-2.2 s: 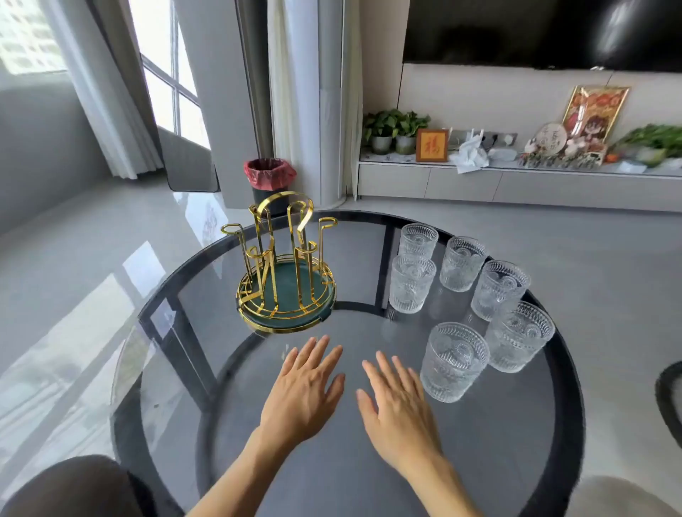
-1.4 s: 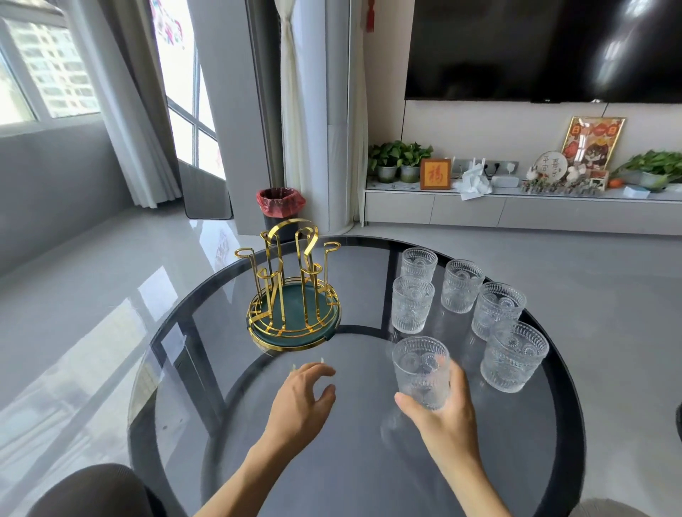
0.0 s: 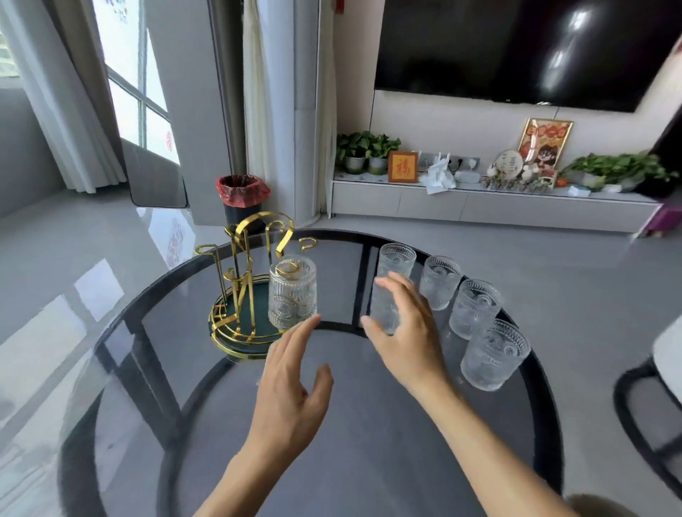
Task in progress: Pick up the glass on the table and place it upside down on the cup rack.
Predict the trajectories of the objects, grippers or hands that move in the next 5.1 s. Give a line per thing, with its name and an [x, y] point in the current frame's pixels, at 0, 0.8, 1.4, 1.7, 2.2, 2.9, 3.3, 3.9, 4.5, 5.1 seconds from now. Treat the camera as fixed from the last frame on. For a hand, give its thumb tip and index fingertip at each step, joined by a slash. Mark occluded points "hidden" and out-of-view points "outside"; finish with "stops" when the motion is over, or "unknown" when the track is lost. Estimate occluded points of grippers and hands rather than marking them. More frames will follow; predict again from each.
clear ribbed glass: [494, 355] [439, 351] [382, 270] [339, 229] [317, 248] [316, 256] stops
clear ribbed glass: [385, 306] [385, 306] [385, 306] [385, 306] [385, 306] [385, 306] [398, 307] [362, 275] [239, 260] [235, 303]
left hand: [323, 368]/[319, 316] [480, 384]/[426, 308] [374, 251]/[350, 240] [292, 228]/[268, 199] [288, 237]/[269, 205] [419, 329]/[379, 284] [424, 296]/[381, 271] [369, 281]/[328, 243] [203, 317]/[155, 269] [196, 314]/[160, 273]
right hand: [366, 318]/[382, 281] [430, 377]/[455, 355] [404, 261]/[403, 253] [329, 214]/[357, 196] [294, 248]/[304, 233] [460, 330]/[456, 331] [462, 328]/[460, 323] [386, 253]/[367, 259] [211, 250]/[234, 216] [210, 296]/[230, 275]

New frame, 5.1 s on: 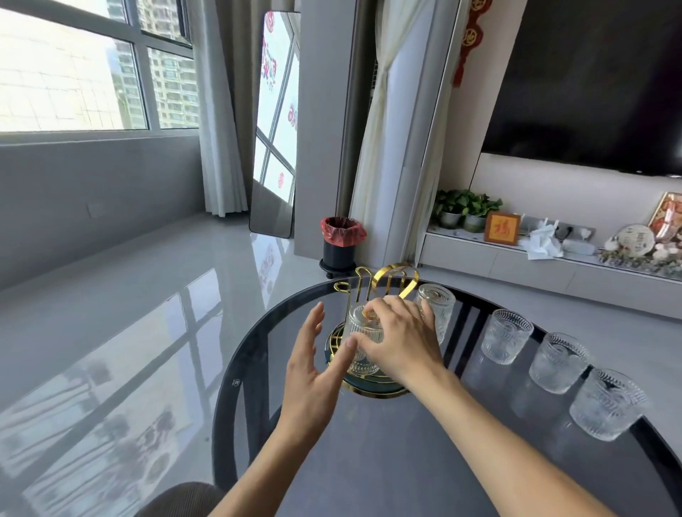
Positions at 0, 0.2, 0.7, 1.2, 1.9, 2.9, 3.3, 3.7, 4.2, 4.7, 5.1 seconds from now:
clear ribbed glass: [607, 404] [607, 404] [607, 404] [609, 397] [549, 397] [437, 231] [411, 258] [397, 287] stops
left hand: [357, 342]/[327, 301] [384, 348]/[354, 304] [554, 384]/[525, 330] [584, 419]/[548, 363] [591, 401]/[543, 335] [405, 289]/[390, 256] [405, 292]/[391, 256] [406, 290]/[392, 256] [427, 299]/[400, 255] [552, 405]/[540, 349] [533, 430]/[508, 378]
right hand: [353, 328]/[367, 312] [382, 326]/[397, 302] [560, 385]/[578, 375] [580, 406]/[639, 403] [511, 420]/[546, 372] [443, 218]/[470, 211] [405, 255]/[420, 237] [401, 262]/[399, 262] [448, 268]/[443, 274] [565, 380]/[568, 371] [546, 387]/[594, 369]

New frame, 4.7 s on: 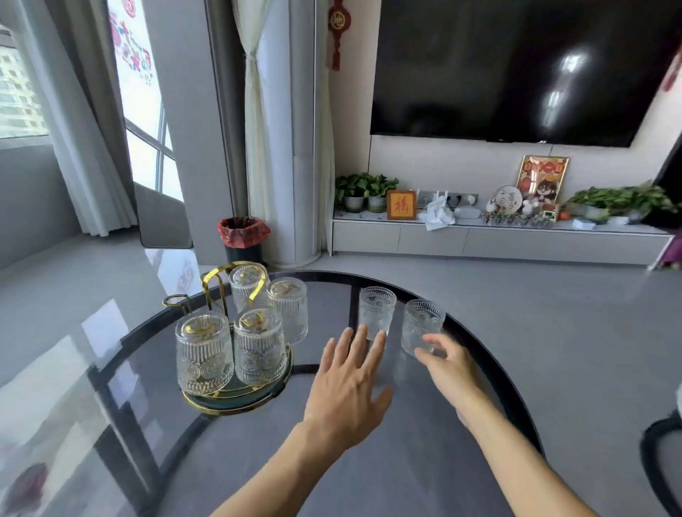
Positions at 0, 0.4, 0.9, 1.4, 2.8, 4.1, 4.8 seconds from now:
clear ribbed glass: [422, 327] [422, 327] [419, 335] [340, 352] [199, 257] [207, 296] [207, 296]
left hand: [392, 379]/[379, 325] [392, 405]/[371, 358] [392, 401]/[371, 357] [362, 363]/[315, 303] [199, 331]/[200, 292] [360, 375]/[349, 324] [362, 384]/[346, 352]
right hand: [414, 348]/[418, 338] [407, 356]/[449, 328] [399, 356]/[427, 331] [323, 399]/[342, 342] [169, 256]/[190, 225] [382, 320]/[388, 313] [359, 326]/[397, 302]

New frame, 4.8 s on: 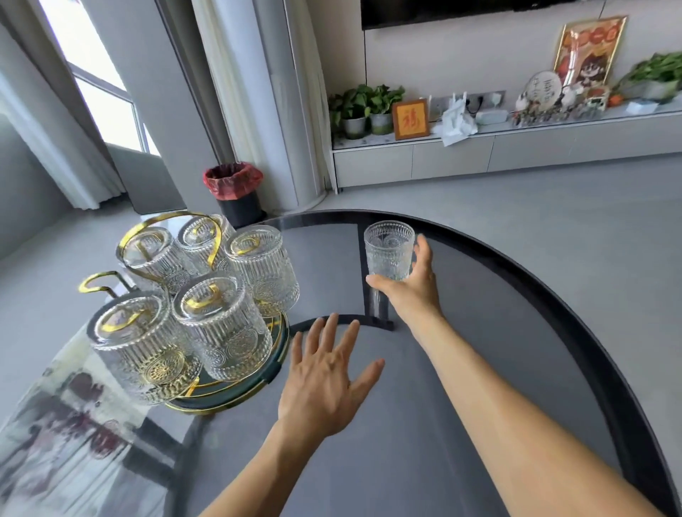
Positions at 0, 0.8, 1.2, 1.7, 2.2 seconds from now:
clear ribbed glass: [389, 253] [329, 371] [7, 321] outside [25, 303]
left hand: [378, 357]/[354, 314] [377, 380]/[310, 297] outside outside outside
right hand: [368, 277]/[416, 239] [318, 425]/[333, 328] [100, 348]/[158, 263] outside [3, 298]/[36, 238]

